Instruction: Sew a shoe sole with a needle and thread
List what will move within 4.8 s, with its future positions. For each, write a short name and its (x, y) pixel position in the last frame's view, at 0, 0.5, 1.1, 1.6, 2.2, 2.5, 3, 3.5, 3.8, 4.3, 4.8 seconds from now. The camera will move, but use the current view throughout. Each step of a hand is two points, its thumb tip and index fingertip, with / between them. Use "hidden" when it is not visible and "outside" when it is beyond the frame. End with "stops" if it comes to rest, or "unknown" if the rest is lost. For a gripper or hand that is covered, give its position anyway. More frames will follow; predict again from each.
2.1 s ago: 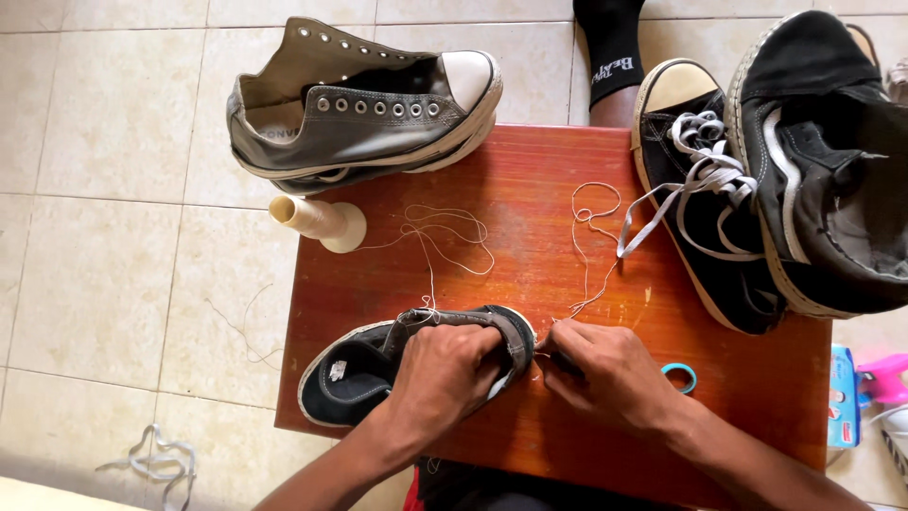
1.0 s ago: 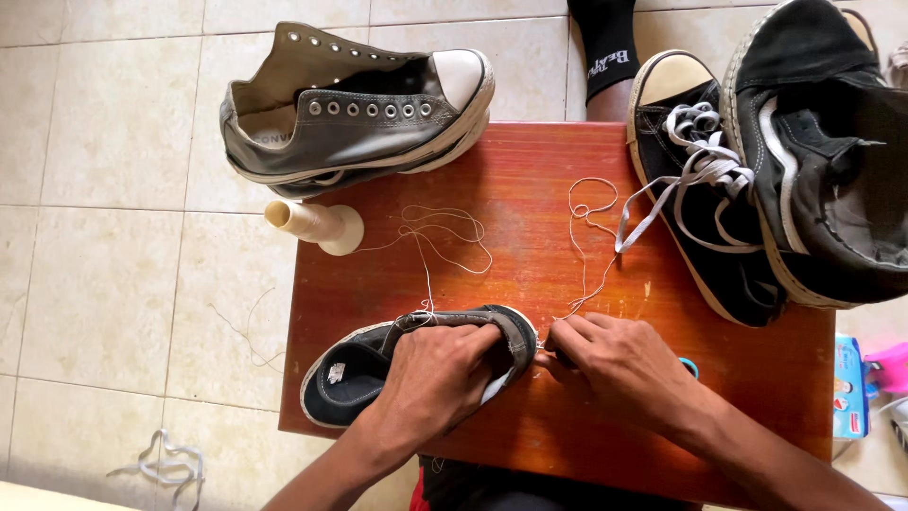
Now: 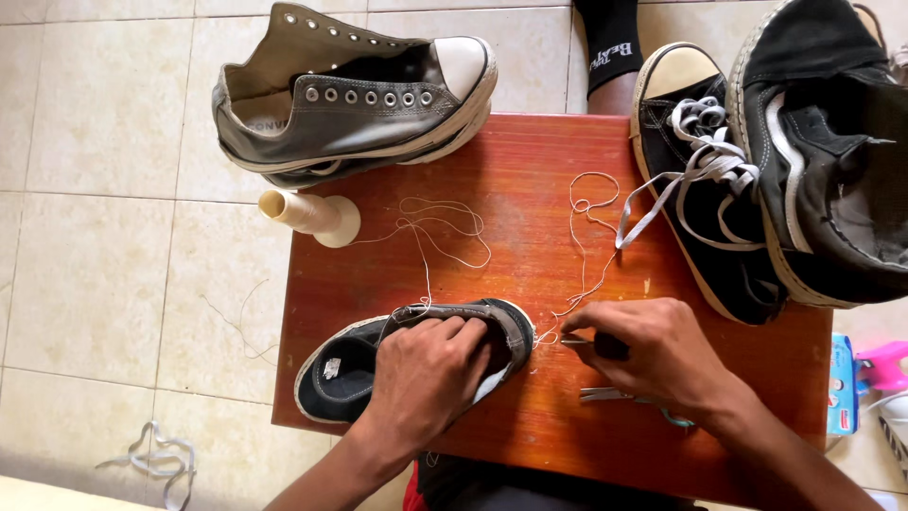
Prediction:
sewing awl with black handle: (604, 345) (584, 348) (604, 328) (611, 324) (584, 340) (675, 325) (721, 184) (591, 314) (600, 311) (597, 321) (602, 332)
white sewing thread: (582, 270) (582, 269) (578, 269) (579, 267) (578, 267) (583, 303) (537, 314) (569, 250) (575, 253) (578, 264) (583, 264)
left hand: (486, 341)/(473, 342) (488, 341)/(471, 341) (479, 339)/(473, 311) (479, 340)/(477, 311) (476, 338)/(487, 316) (472, 336)/(483, 315) (477, 336)/(483, 320) (479, 336)/(488, 316) (475, 335)/(484, 327) (411, 322)/(418, 328) (487, 334)/(461, 339)
right hand: (574, 349)/(566, 335) (560, 348)/(552, 340) (563, 334)/(565, 346) (564, 334)/(572, 332) (554, 334)/(552, 333) (640, 344)/(658, 352) (630, 169)/(644, 74) (559, 304)/(538, 287) (574, 303)/(577, 303) (582, 323)/(596, 316) (586, 327)/(599, 322)

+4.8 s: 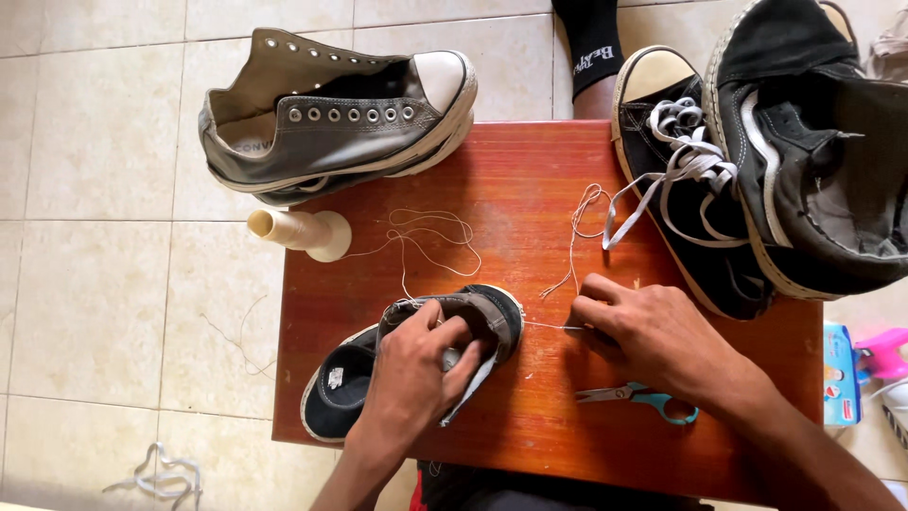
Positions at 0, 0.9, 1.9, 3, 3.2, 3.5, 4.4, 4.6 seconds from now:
sewing awl with black handle: (593, 334) (591, 367) (587, 355) (555, 345) (567, 351) (564, 351) stops
left hand: (479, 342)/(454, 348) (453, 305)/(420, 316) (504, 359)/(501, 342) (501, 355)/(500, 332) (484, 336)/(486, 334) (481, 360)/(472, 366) (500, 356)/(488, 358) (503, 357)/(485, 363)
right hand: (577, 330)/(589, 324) (570, 387)/(600, 373) (562, 359)/(569, 351) (536, 351)/(553, 345) (553, 354)/(560, 349) (549, 355)/(557, 352) (551, 358)/(558, 357) (555, 360)/(559, 360)

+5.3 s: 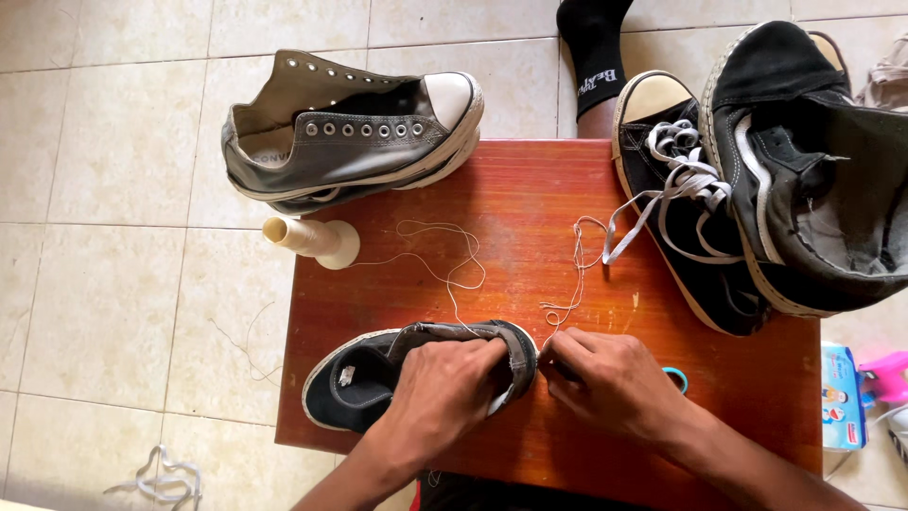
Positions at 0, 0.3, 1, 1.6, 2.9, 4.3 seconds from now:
sewing awl with black handle: (560, 370) (558, 368) (602, 380) (601, 360) (616, 345) (624, 256)
white sewing thread: (579, 280) (580, 281) (577, 288) (580, 288) (575, 292) (564, 292)
left hand: (502, 374)/(489, 371) (495, 367)/(483, 372) (485, 365)/(482, 361) (483, 364)/(480, 358) (476, 364)/(474, 360) (485, 359)/(478, 354)
right hand: (551, 371)/(558, 370) (547, 367)/(569, 365) (570, 412)/(596, 374) (555, 367)/(575, 379) (592, 344)/(585, 350) (598, 251)/(602, 207)

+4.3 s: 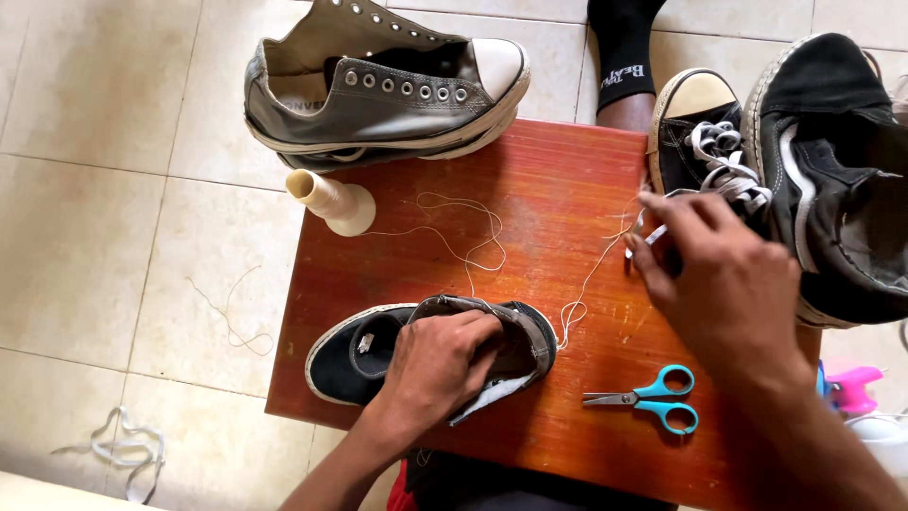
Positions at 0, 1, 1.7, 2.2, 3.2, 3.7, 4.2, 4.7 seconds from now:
black and grey sneaker without laces: (428, 356) (428, 356) (441, 347) (435, 348) (485, 356) (460, 349) (443, 341) (436, 338)
sewing awl with black handle: (661, 253) (594, 331) (609, 323) (615, 332) (601, 367) (601, 360) (606, 373) (626, 381)
white sewing thread: (586, 284) (606, 254) (613, 257) (613, 261) (630, 273) (610, 276) stops
left hand: (499, 344)/(491, 338) (503, 343)/(494, 341) (480, 333)/(469, 344) (493, 346)/(457, 361) (515, 299)/(486, 305) (546, 340)/(516, 271) (556, 357)/(526, 316) (526, 376)/(507, 326)
right hand: (634, 245)/(645, 200) (579, 320)/(572, 322) (618, 330)/(605, 308) (600, 326)/(608, 317) (580, 398)/(609, 373) (584, 386)/(598, 365) (567, 370)/(546, 345) (596, 367)/(562, 323)

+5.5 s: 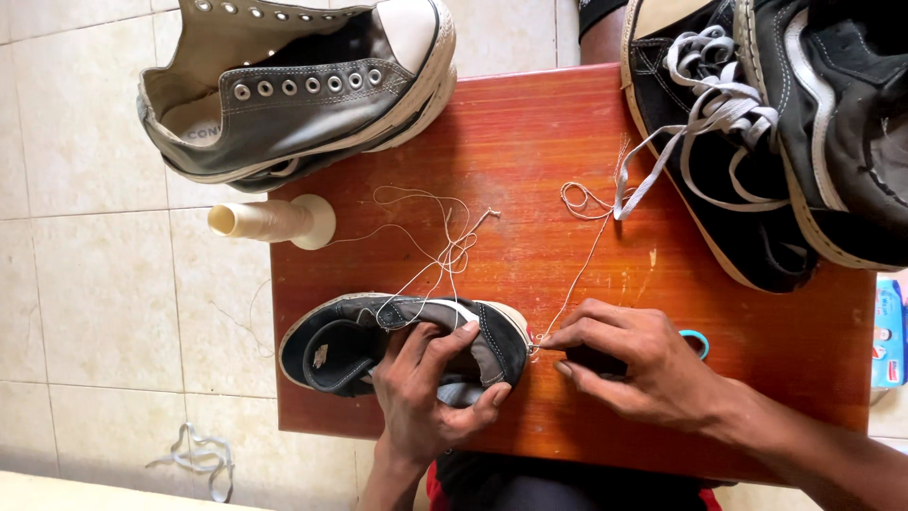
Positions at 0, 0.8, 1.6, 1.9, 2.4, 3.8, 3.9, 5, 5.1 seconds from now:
black and grey sneaker without laces: (404, 346) (399, 345) (386, 344) (366, 357) (374, 359) (396, 345) (396, 346) (405, 342) (405, 343)
sewing awl with black handle: (596, 359) (566, 338) (545, 334) (569, 325) (564, 333) (561, 345) stops
left hand: (506, 378)/(475, 326) (495, 365)/(484, 334) (498, 364)/(491, 325) (456, 344)/(431, 346) (456, 332)/(453, 344) (495, 348)/(474, 357) (496, 351)/(476, 355) (457, 354)/(462, 362) (465, 351)/(466, 360)
right hand: (555, 366)/(544, 349) (545, 341)/(562, 341) (518, 347)/(546, 336) (555, 341)/(558, 330) (549, 345)/(554, 334) (547, 346)/(549, 346) (546, 345)/(549, 345) (548, 338)/(578, 336) (544, 340)/(576, 335)

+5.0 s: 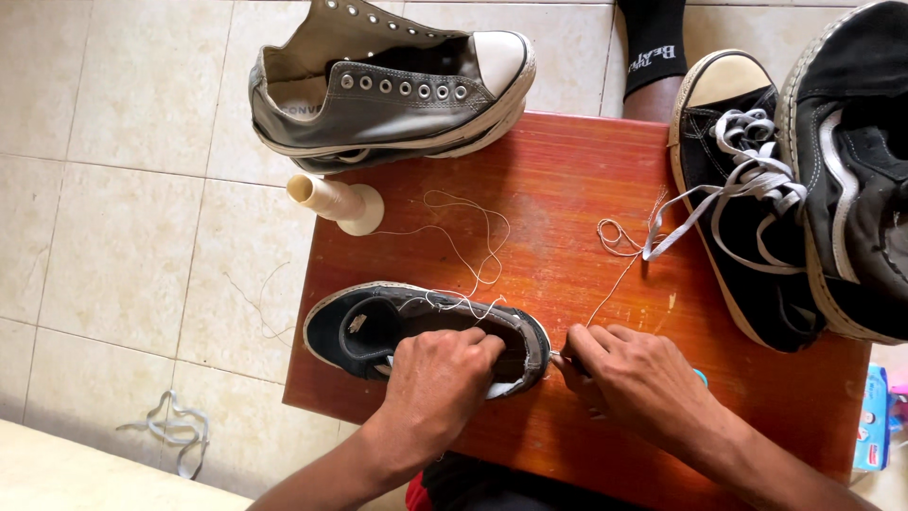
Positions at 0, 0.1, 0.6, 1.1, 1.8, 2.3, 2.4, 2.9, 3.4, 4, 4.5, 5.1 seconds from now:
sewing awl with black handle: (576, 365) (576, 365) (623, 351) (623, 364) (616, 351) (609, 349) (605, 348) (599, 347) (623, 359) (623, 346) (614, 358) (654, 366)
white sewing thread: (619, 281) (619, 281) (613, 291) (611, 291) (613, 285) (617, 279) (618, 279) (617, 278) (610, 285) (610, 288) (607, 290) (609, 300)
left hand: (474, 359)/(477, 367) (481, 357)/(481, 366) (505, 343)/(481, 363) (507, 333)/(458, 340) (498, 329)/(454, 339) (490, 332)/(458, 343) (490, 330)/(459, 343) (486, 332)/(464, 341) (479, 340)/(463, 354) stops
right hand: (562, 358)/(591, 361) (558, 360)/(589, 360) (589, 363)/(640, 349) (579, 369)/(586, 358) (567, 356)/(567, 363) (561, 349)/(568, 358) (558, 347)/(570, 358) (550, 356)/(555, 361) (576, 371)/(598, 384) (571, 364)/(585, 356) (576, 351)/(565, 337) (598, 370)/(619, 379)

